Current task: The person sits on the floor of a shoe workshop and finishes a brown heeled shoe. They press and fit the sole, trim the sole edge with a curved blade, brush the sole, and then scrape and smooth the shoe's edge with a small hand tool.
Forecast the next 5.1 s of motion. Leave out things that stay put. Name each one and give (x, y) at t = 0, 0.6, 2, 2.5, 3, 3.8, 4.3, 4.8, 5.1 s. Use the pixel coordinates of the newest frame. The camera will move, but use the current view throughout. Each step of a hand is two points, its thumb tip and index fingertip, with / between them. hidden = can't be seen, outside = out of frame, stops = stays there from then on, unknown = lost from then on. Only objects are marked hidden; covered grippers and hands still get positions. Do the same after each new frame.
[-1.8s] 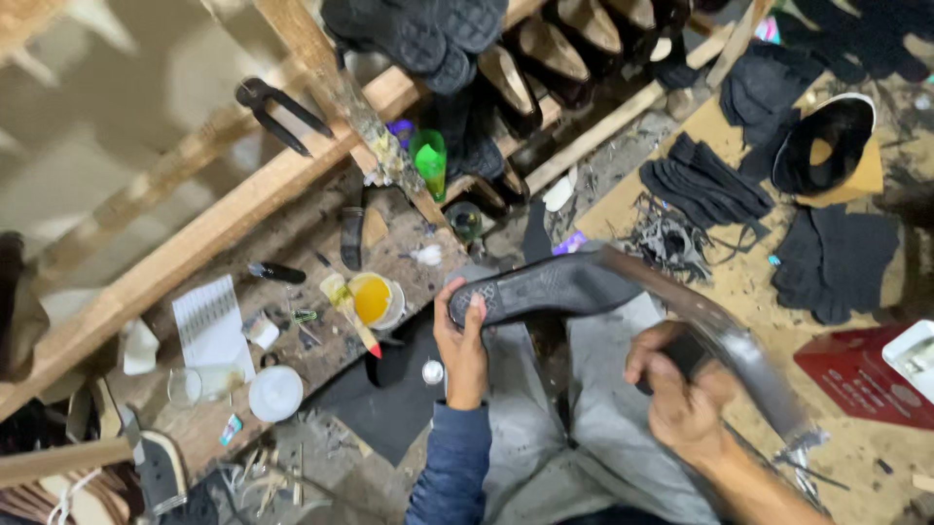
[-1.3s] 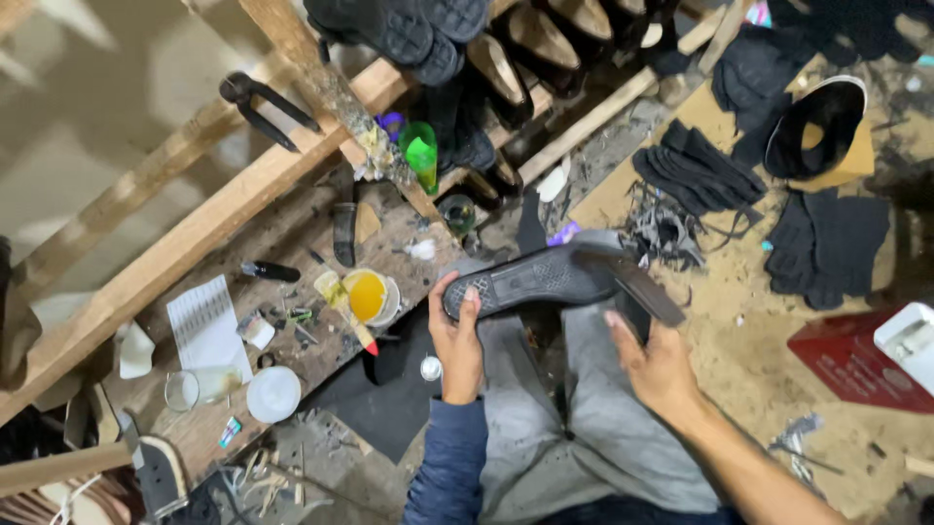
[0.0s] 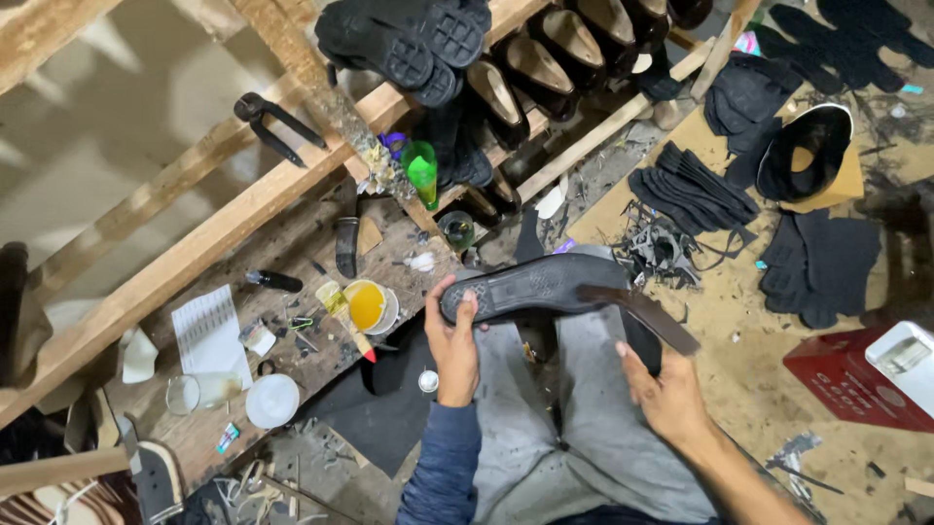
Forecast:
brown shoe with black sole on a wooden last: (534, 287) (522, 291) (528, 292) (499, 327) (494, 344) (571, 332) (551, 333) (537, 351) (538, 346)
curved metal hammer tool with black handle: (642, 321) (575, 304) (518, 336) (605, 470) outside stops
left hand: (465, 297)/(452, 279) (447, 294)/(454, 276) (415, 305)/(444, 286) (487, 350)/(439, 307) (535, 374)/(448, 288) (464, 360)/(456, 324) (449, 347)/(439, 319) (445, 353)/(434, 337) (439, 353)/(449, 304)
right hand: (637, 342)/(636, 347) (563, 334)/(562, 330) (507, 355)/(510, 339) (668, 405)/(669, 390) (515, 409)/(513, 309) (662, 311)/(632, 271) (648, 304)/(602, 287) (626, 330)/(579, 334) (606, 370)/(569, 368)

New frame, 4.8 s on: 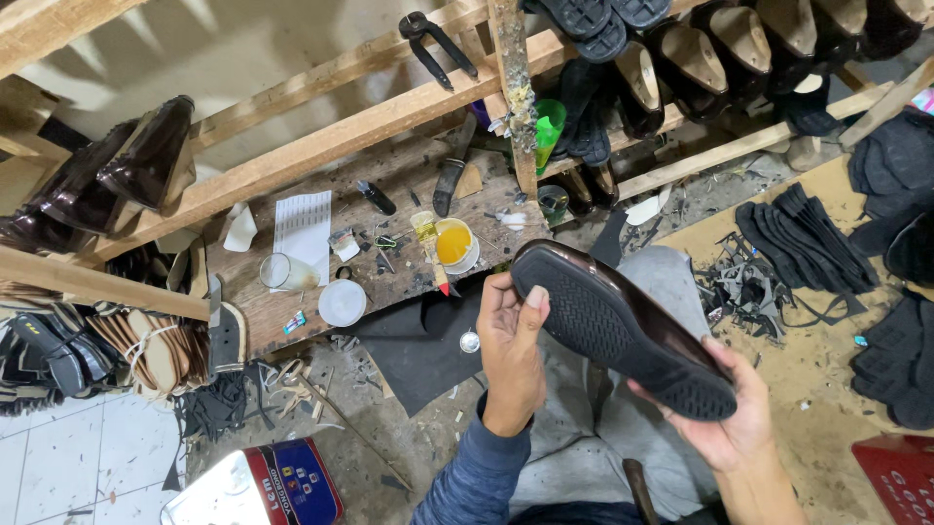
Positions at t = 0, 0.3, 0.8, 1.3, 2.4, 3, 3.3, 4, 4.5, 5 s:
brown shoe with black sole on a wooden last: (623, 328) (625, 323) (627, 325) (627, 324) (564, 332) (576, 349) (595, 316) (587, 320) (593, 312) (608, 314)
left hand: (540, 295)/(531, 279) (541, 290)/(558, 251) (564, 285)/(579, 246) (596, 309)/(576, 255) (503, 247)/(552, 256) (508, 255)/(560, 255) (544, 275)/(592, 259) (549, 312)/(570, 279) (453, 270)/(488, 238) (467, 263)/(490, 249)
right hand: (718, 340)/(663, 331) (679, 375)/(639, 362) (650, 397)/(626, 403) (662, 384)/(626, 391) (575, 334)/(583, 314) (571, 311)/(603, 244) (567, 369)/(597, 285) (567, 350)/(612, 273) (687, 313)/(644, 293) (717, 299)/(669, 284)

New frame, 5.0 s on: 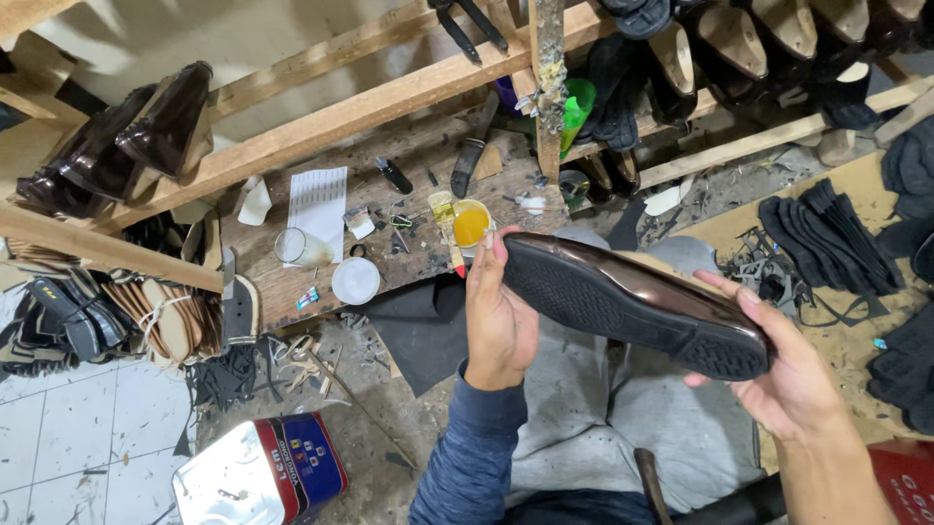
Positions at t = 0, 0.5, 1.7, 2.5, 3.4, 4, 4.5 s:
brown shoe with black sole on a wooden last: (633, 303) (640, 307) (631, 277) (627, 298) (612, 304) (590, 303) (601, 332)
left hand: (490, 245)/(514, 231) (489, 245)/(532, 233) (489, 244)/(509, 218) (514, 252)/(504, 229) (500, 251)/(511, 231) (534, 248)/(495, 203) (582, 278)/(552, 223)
right hand: (750, 293)/(697, 276) (777, 286)/(703, 284) (796, 287)/(681, 300) (757, 307)/(661, 327) (711, 331)/(636, 340) (699, 361)/(610, 385) (660, 394)/(638, 344)

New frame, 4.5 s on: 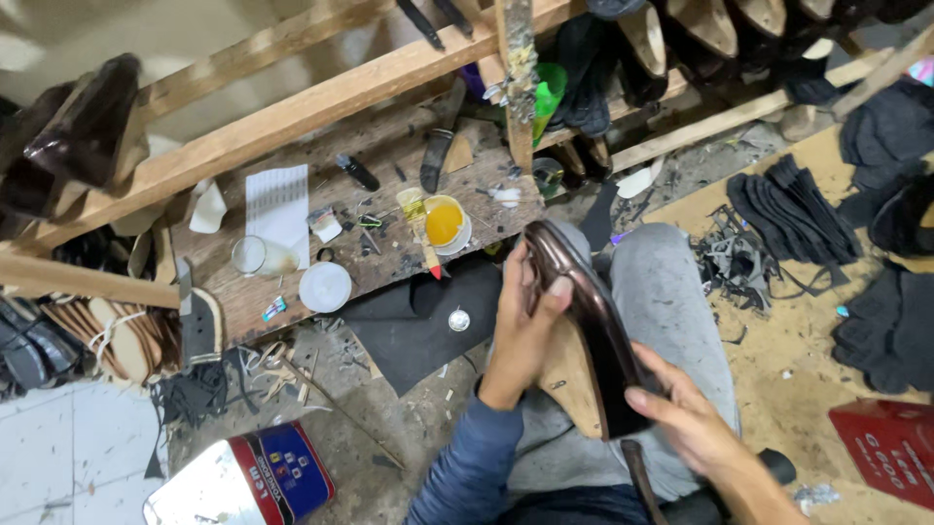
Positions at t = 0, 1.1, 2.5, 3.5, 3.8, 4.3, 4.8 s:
brown shoe with black sole on a wooden last: (587, 332) (636, 289) (567, 289) (635, 288) (637, 288) (628, 292) (620, 294)
green instant noodle packet: hidden (866, 519) (653, 333) (472, 282) (480, 252) hidden hidden
left hand: (567, 281)/(531, 221) (665, 294)/(665, 261) (616, 367)/(609, 331) (460, 296)/(467, 289) (455, 237)/(452, 228) (457, 222)/(454, 213) (477, 219)/(477, 210)
right hand: (647, 391)/(622, 339) (673, 489)/(688, 433) (674, 323)/(776, 277) (675, 321)/(686, 312) (675, 322)/(686, 311) (669, 320)/(678, 310) (664, 320)/(672, 311)

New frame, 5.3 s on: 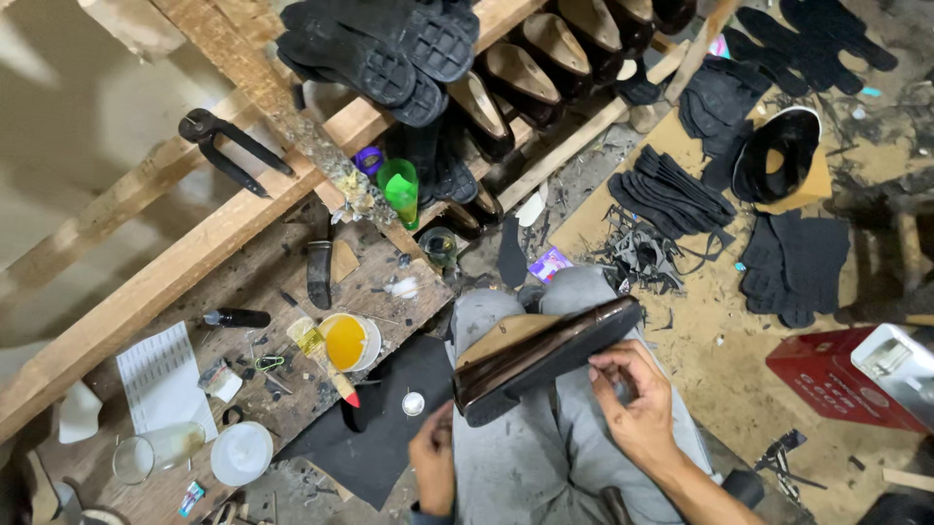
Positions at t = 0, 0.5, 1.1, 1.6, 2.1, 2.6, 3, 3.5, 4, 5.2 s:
brown shoe with black sole on a wooden last: (543, 354) (545, 352) (561, 311) (565, 309) (553, 307) (554, 306) (522, 307) (518, 311) (521, 313) (527, 309)
curved metal hammer tool with black handle: (737, 489) (737, 489) (673, 424) (680, 328) (726, 340) (638, 356) (640, 352) (615, 357) (623, 392) (547, 362)
left hand: (448, 413)/(450, 396) (554, 371)/(532, 323) (564, 372)/(563, 266) (553, 350)/(567, 275) (553, 349)/(566, 271) (556, 355)/(566, 268) (448, 341)/(436, 312) (451, 339)/(431, 313) (446, 344)/(426, 318) (490, 356)/(436, 314)
right hand: (593, 376)/(595, 364) (636, 451)/(634, 426) (681, 471)/(685, 425) (656, 365)/(666, 352) (689, 368)/(690, 368) (625, 380)/(635, 383) (617, 385)/(631, 365) (586, 386)/(585, 378) (560, 396)/(559, 378) (522, 386)/(532, 401)

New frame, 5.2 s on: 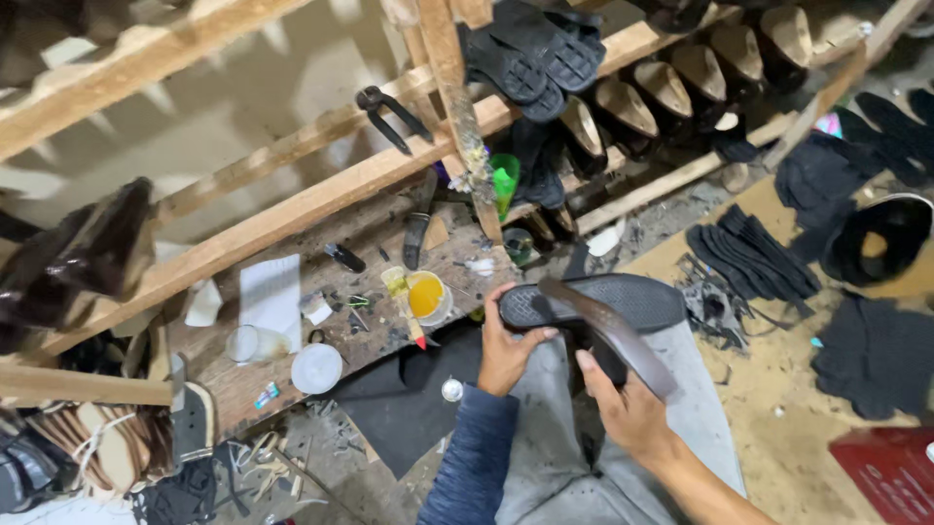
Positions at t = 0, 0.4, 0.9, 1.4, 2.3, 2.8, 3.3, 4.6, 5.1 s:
brown shoe with black sole on a wooden last: (595, 303) (585, 304) (594, 304) (595, 303) (595, 305) (598, 304) (596, 303) (544, 337) (544, 339)
curved metal hammer tool with black handle: (609, 341) (656, 339) (721, 351) (767, 333) (785, 333) (635, 359) (563, 325) (636, 507) (636, 507)
left hand: (555, 330)/(516, 285) (553, 331)/(517, 285) (555, 329)/(519, 283) (552, 330)/(518, 284) (553, 332)/(518, 284) (553, 330)/(515, 285) (552, 327)/(515, 280) (567, 371)/(517, 290) (560, 383)/(519, 297)
right hand: (581, 359)/(587, 376) (619, 357)/(622, 363) (692, 350)/(698, 347) (717, 344)/(704, 369) (734, 357)/(719, 381) (595, 358)/(597, 354) (554, 347)/(561, 328) (584, 392)/(607, 307) (553, 400)/(559, 320)

